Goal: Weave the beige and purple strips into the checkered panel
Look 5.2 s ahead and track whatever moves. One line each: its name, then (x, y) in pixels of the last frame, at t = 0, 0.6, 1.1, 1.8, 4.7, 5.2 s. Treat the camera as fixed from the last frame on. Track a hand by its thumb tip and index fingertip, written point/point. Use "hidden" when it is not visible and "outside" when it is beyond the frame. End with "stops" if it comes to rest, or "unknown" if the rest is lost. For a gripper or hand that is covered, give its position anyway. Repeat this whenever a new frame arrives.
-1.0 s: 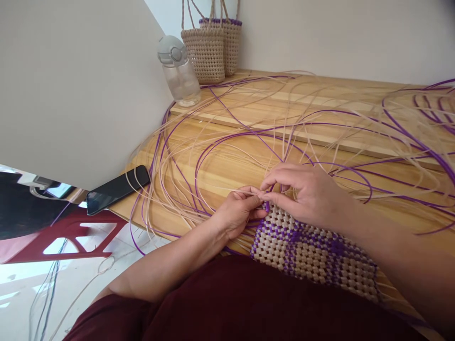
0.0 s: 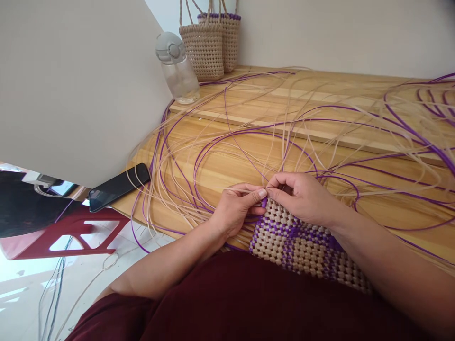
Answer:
beige and purple checkered woven panel with loose strip ends: (309, 246) (304, 248) (306, 240) (310, 239) (308, 229) (310, 256)
left hand: (269, 192)/(263, 193) (270, 193)/(264, 199) (270, 192)/(261, 199) (274, 195)/(265, 202) (199, 98)/(188, 83) (325, 230)/(334, 224)
right hand: (265, 190)/(268, 196) (270, 208)/(271, 202) (273, 216)/(278, 218) (269, 219)/(270, 222) (362, 162)/(355, 159) (325, 212)/(312, 212)

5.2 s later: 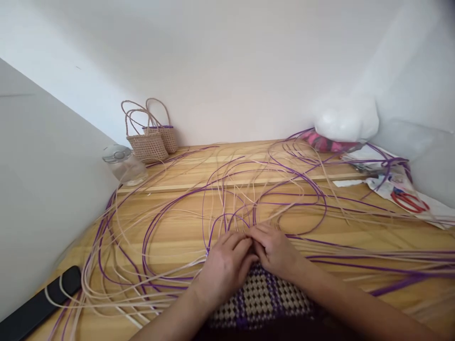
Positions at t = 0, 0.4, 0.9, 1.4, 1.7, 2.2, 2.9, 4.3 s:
beige and purple checkered woven panel with loose strip ends: (257, 292) (260, 294) (260, 299) (262, 304) (262, 305) (263, 299) (260, 299) (252, 288)
left hand: (254, 259)/(258, 251) (256, 263)/(259, 258) (221, 241)/(222, 237) (225, 265)/(234, 259) (244, 271)/(239, 259) (202, 181)/(202, 182) (245, 238)/(246, 234) (240, 232)/(239, 227)
right hand: (253, 242)/(247, 246) (255, 232)/(247, 230) (256, 228)/(251, 220) (250, 238)/(249, 239) (249, 242)/(244, 236) (247, 248)/(244, 242) (246, 247)/(244, 241) (246, 246)/(239, 228)

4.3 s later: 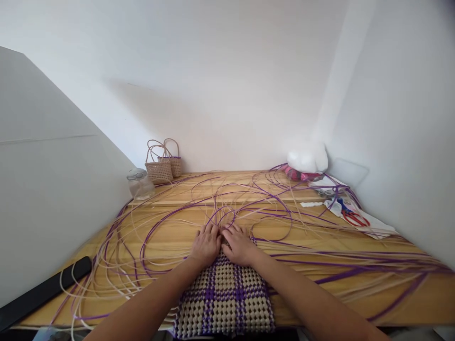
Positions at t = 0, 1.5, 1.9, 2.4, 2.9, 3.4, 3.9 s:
left hand: (220, 235)/(220, 233) (221, 272)/(220, 249) (222, 277)/(217, 248) (221, 266)/(219, 239) (223, 263)/(217, 239) (229, 290)/(217, 248) (226, 279)/(217, 247)
right hand: (222, 246)/(219, 232) (222, 245)/(220, 232) (218, 256)/(217, 245) (220, 262)/(220, 236) (220, 259)/(220, 235) (224, 278)/(228, 250) (223, 280)/(226, 251)

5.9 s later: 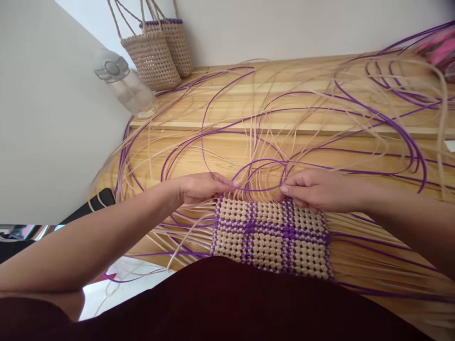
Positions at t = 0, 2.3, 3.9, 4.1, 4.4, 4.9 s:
beige and purple checkered woven panel with loose strip ends: (270, 239) (271, 232) (271, 237) (271, 238) (272, 235) (267, 221)
right hand: (278, 193)/(283, 204) (285, 167)/(295, 176) (277, 202)/(286, 203) (278, 201)/(286, 204) (274, 199)/(285, 203) (272, 187)/(275, 190)

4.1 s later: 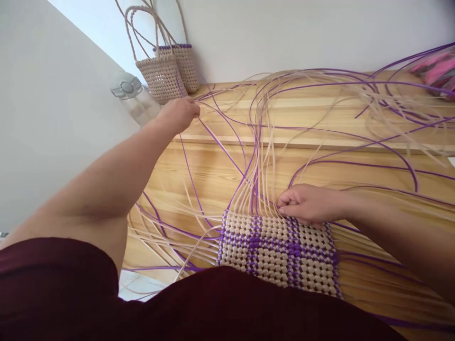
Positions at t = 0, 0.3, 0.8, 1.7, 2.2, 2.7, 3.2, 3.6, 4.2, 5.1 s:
beige and purple checkered woven panel with loose strip ends: (276, 254) (277, 251) (272, 236) (272, 236) (272, 236) (272, 236) (275, 255) (274, 261) (273, 260) (275, 255)
left hand: (196, 116)/(200, 119) (166, 106)/(164, 108) (161, 68)/(166, 74) outside/(272, 47) (205, 113)/(201, 110) (195, 102)/(203, 104) (269, 221)/(266, 211) (268, 228)/(258, 221) (260, 240)/(261, 224) (281, 227)/(273, 212)
right hand: (282, 214)/(291, 217) (278, 213)/(290, 217) (276, 200)/(278, 202) unknown

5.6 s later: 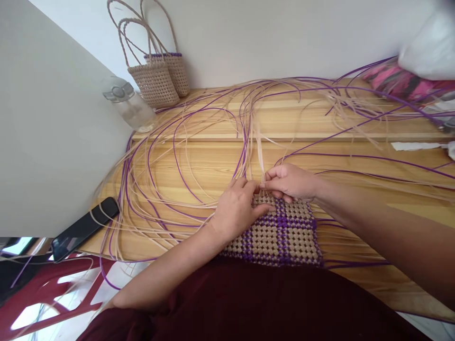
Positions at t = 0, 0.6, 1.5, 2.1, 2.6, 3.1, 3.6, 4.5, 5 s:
left hand: (273, 207)/(260, 194) (279, 208)/(265, 198) (280, 205)/(274, 199) (280, 203)/(274, 200) (279, 203)/(276, 205) (282, 196)/(275, 204) (284, 198)/(273, 203) (281, 203)/(268, 204) (278, 203)/(269, 206)
right hand: (260, 186)/(268, 190) (266, 183)/(279, 190) (278, 181)/(272, 183) (278, 183)/(269, 183) (286, 192)/(281, 196) (276, 197)/(268, 183) (282, 208)/(272, 184) (293, 193)/(297, 200) (278, 196)/(275, 198)

